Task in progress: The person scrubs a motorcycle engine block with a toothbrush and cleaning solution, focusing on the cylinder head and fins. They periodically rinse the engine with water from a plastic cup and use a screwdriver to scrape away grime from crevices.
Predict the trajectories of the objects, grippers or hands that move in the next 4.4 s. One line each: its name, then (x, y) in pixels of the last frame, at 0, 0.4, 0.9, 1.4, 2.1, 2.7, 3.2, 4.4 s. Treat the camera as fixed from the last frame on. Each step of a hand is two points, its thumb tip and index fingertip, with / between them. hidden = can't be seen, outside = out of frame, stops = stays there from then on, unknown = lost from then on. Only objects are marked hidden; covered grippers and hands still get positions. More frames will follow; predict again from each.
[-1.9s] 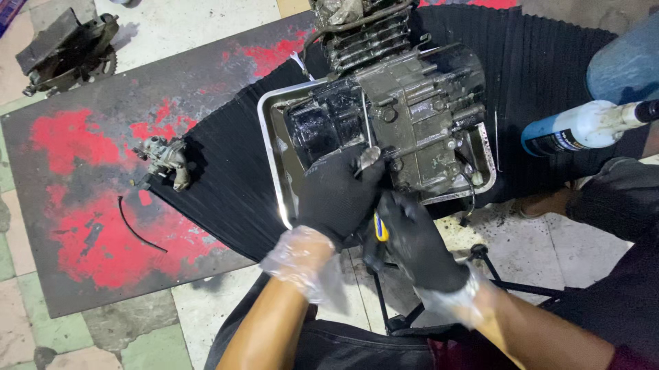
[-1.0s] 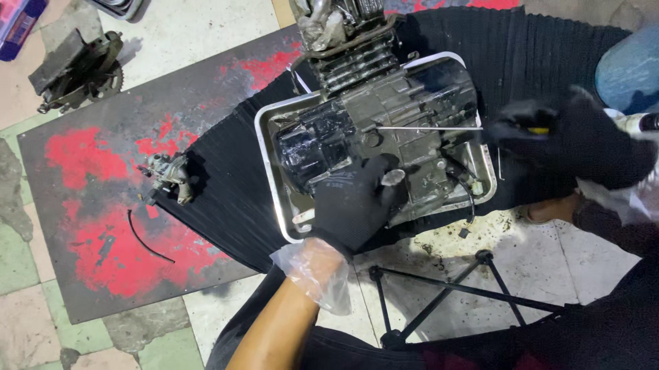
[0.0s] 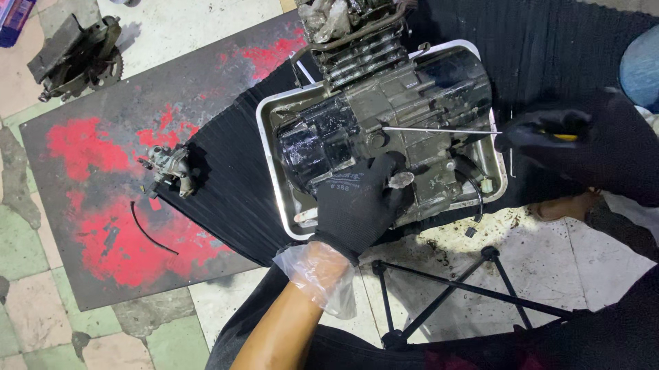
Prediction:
screwdriver with yellow and black handle: (486, 133) (486, 133) (467, 123) (468, 128) (417, 226) (412, 236) (410, 244) (403, 222)
white toothbrush: (399, 181) (400, 181) (396, 179) (399, 177) (394, 214) (384, 223) (387, 221) (376, 193)
left hand: (403, 185)/(397, 161) (402, 185)/(397, 161) (401, 181)/(394, 161) (401, 180)/(396, 160) (420, 214)/(417, 218) (409, 225)/(406, 238) (404, 214)/(401, 223) (397, 197)/(391, 197)
right hand: (533, 140)/(518, 123) (532, 140)/(516, 125) (506, 124)/(495, 110) (491, 137)/(487, 126) (425, 265)/(432, 226) (434, 280)/(425, 250) (419, 281)/(407, 251) (412, 256)/(403, 248)

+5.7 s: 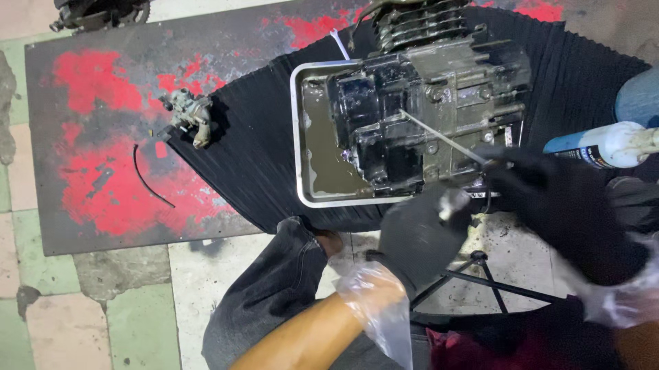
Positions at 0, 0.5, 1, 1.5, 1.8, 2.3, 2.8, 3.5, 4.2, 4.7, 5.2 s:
screwdriver with yellow and black handle: (476, 157) (452, 102) (454, 203) (422, 232) (421, 233) (417, 231) (420, 211) (460, 212) (464, 210) (462, 190) (561, 157)
white toothbrush: (451, 205) (484, 226) (481, 234) (436, 193) (432, 192) (426, 186) (421, 175) (363, 219) (451, 198) (460, 202) (452, 194)
left hand: (467, 198)/(459, 197) (495, 226)/(476, 229) (489, 234)/(471, 228) (436, 203)/(424, 195) (432, 199)/(422, 191) (428, 193)/(420, 185) (425, 185)/(416, 174) (448, 207)/(449, 161) (455, 203)/(452, 171) (467, 206)/(463, 174) (457, 199)/(460, 167)
right hand: (481, 176)/(480, 171) (514, 181)/(511, 172) (475, 247)/(468, 239) (427, 252)/(414, 251) (426, 248)/(415, 251) (420, 243)/(409, 245) (423, 235)/(414, 236) (464, 234)/(447, 241) (464, 225)/(451, 244) (464, 223)/(451, 218) (579, 177)/(574, 165)

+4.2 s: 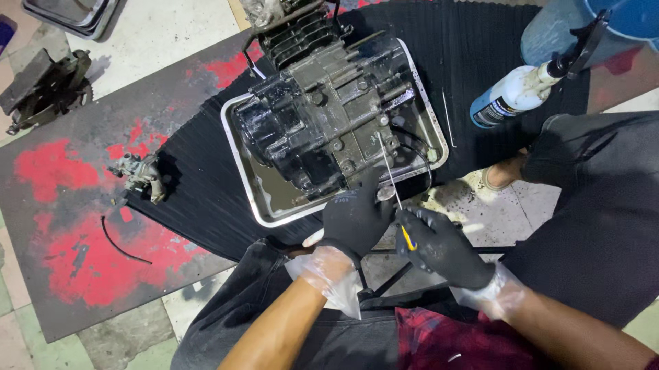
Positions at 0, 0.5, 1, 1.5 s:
screwdriver with yellow and black handle: (398, 201) (392, 184) (465, 129) (453, 125)
right hand: (400, 215)/(397, 235) (401, 213)/(392, 211) (486, 142)/(478, 132) (471, 140)/(465, 129)

